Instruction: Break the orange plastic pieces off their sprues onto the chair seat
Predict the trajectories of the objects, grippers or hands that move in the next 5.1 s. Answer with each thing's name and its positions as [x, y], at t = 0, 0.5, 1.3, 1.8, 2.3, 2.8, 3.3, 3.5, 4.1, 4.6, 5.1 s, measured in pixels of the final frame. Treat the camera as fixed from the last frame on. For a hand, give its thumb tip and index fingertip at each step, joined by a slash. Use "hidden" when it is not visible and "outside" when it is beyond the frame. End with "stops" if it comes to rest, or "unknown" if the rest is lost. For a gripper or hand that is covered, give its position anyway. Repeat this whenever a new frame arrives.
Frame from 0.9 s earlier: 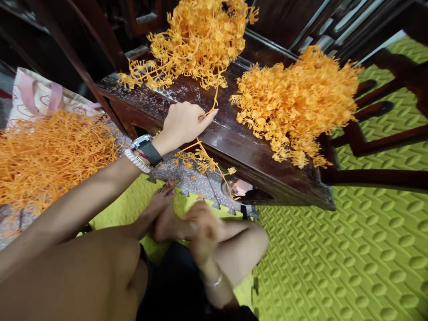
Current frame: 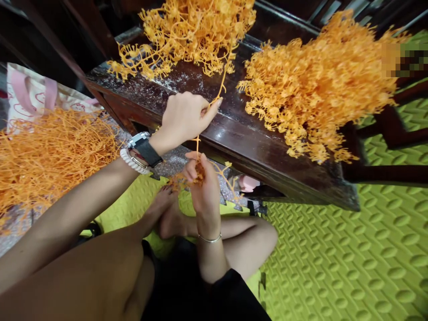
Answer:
small bunch of orange plastic pieces: [197, 174] [201, 216] [201, 238] [196, 235] [323, 228] hidden hidden hidden hidden hidden hidden
small bunch of orange plastic pieces: hidden hidden hidden hidden hidden hidden [198, 158] [194, 163] [188, 215] [210, 226] [211, 238]
left hand: [221, 100]/[203, 120] [219, 99]/[202, 115] [215, 96]/[201, 110] [214, 92]/[202, 105] [218, 95]/[200, 113] [218, 96]/[201, 117] [217, 94]/[202, 116] [218, 94]/[203, 114] [218, 93]/[204, 113] [218, 96]/[201, 115] [217, 96]/[202, 113]
right hand: [202, 152]/[186, 157] [202, 174]/[193, 183] [207, 199]/[198, 218] [201, 230]/[189, 242] [349, 233]/[302, 218] [279, 206]/[255, 206] [186, 158]/[195, 150] [180, 158]/[182, 158] [203, 175]/[181, 190] [207, 194]/[198, 206] [216, 210]/[199, 219]

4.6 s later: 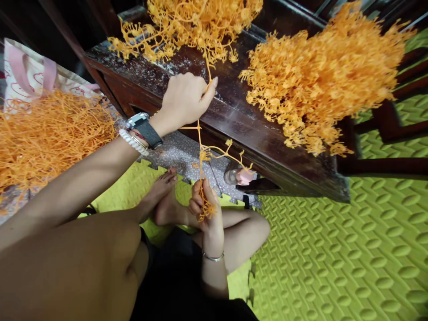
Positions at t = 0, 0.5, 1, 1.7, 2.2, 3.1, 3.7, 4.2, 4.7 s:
small bunch of orange plastic pieces: [206, 209] [206, 219] [232, 239] hidden hidden hidden hidden hidden hidden
small bunch of orange plastic pieces: hidden hidden hidden hidden hidden [201, 152] [191, 174] [193, 186] [195, 201]
right hand: [204, 179]/[195, 190] [212, 193]/[195, 202] [245, 233]/[227, 242] [323, 191]/[328, 182] [205, 168]/[199, 161] [221, 138]/[198, 140] [192, 168]/[186, 170] [206, 162]/[199, 186] [199, 185]/[193, 205]

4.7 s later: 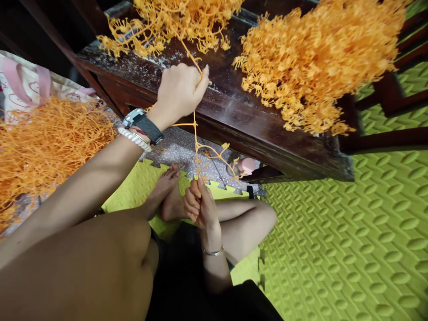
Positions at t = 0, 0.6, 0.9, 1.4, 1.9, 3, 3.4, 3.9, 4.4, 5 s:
orange plastic branching sprue: [195, 124] [194, 125] [194, 125] [195, 123] [201, 117] [202, 114] [127, 133] outside [135, 108] [127, 131]
small bunch of orange plastic pieces: [199, 192] [197, 210] [197, 218] [203, 218] [231, 218] hidden hidden hidden hidden hidden
left hand: [212, 67]/[197, 93] [209, 67]/[194, 91] [210, 68]/[191, 90] [209, 66]/[190, 88] [212, 65]/[193, 96] [220, 77]/[196, 102] [98, 87]/[107, 119] outside [125, 122]/[136, 122] [97, 110]/[117, 145]
right hand: [202, 176]/[198, 196] [198, 198]/[195, 217] [199, 204]/[194, 221] [202, 218]/[195, 233] [229, 212]/[226, 210] [345, 97]/[353, 78] [198, 175]/[196, 171] [183, 175]/[182, 176] [118, 142]/[133, 118] [143, 169]/[142, 179]

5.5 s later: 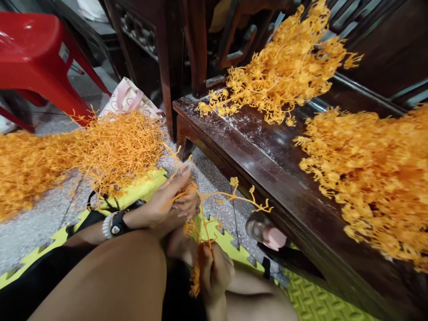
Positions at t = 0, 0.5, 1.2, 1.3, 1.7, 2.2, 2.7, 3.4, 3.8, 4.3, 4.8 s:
orange plastic branching sprue: [199, 196] [186, 187] [185, 165] [182, 168] [185, 164] [187, 166] [185, 169] [180, 177] [182, 185] [176, 190] [174, 192]
small bunch of orange plastic pieces: [197, 275] [209, 266] [223, 210] [222, 224] [210, 215] [199, 208] [189, 227] [173, 255] [174, 263] [167, 292] [169, 298]
left hand: [190, 167]/[174, 201] [177, 161]/[157, 190] [174, 165]/[178, 181] [177, 166]/[181, 181] [190, 173]/[195, 183] [188, 170]/[192, 184] [190, 173]/[182, 185] [182, 175]/[178, 180] [178, 167]/[164, 191] [172, 170]/[154, 196] [166, 169]/[153, 197]
right hand: [207, 247]/[200, 261] [219, 268]/[205, 271] [210, 209]/[214, 194] [200, 208]/[208, 199] [182, 201]/[180, 187] [186, 205]/[195, 189] [179, 213]/[173, 208] [174, 227]/[168, 244] [179, 234]/[169, 255] [169, 260]/[163, 298] [171, 273]/[163, 309]

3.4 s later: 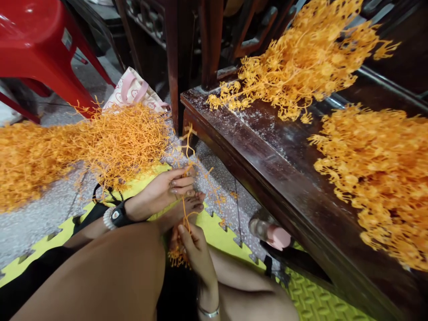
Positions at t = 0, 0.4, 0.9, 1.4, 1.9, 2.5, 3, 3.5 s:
orange plastic branching sprue: [187, 174] [189, 182] [183, 187] [181, 189] [180, 195] [153, 162] [167, 155] [176, 157]
small bunch of orange plastic pieces: [179, 252] [180, 261] [172, 289] [175, 295] [172, 310] outside [204, 252] [172, 235]
left hand: [190, 172]/[186, 177] [186, 163]/[171, 188] [180, 166]/[161, 193] [174, 165]/[160, 194] [174, 167]/[160, 200] [145, 153]/[142, 188] [158, 159]/[145, 194] [169, 163]/[152, 193]
right hand: [180, 224]/[174, 240] [184, 231]/[174, 251] [174, 258]/[168, 294] [177, 270]/[168, 305] [175, 290]/outside [192, 320]/outside [194, 242]/[185, 241] [161, 238]/[164, 228]

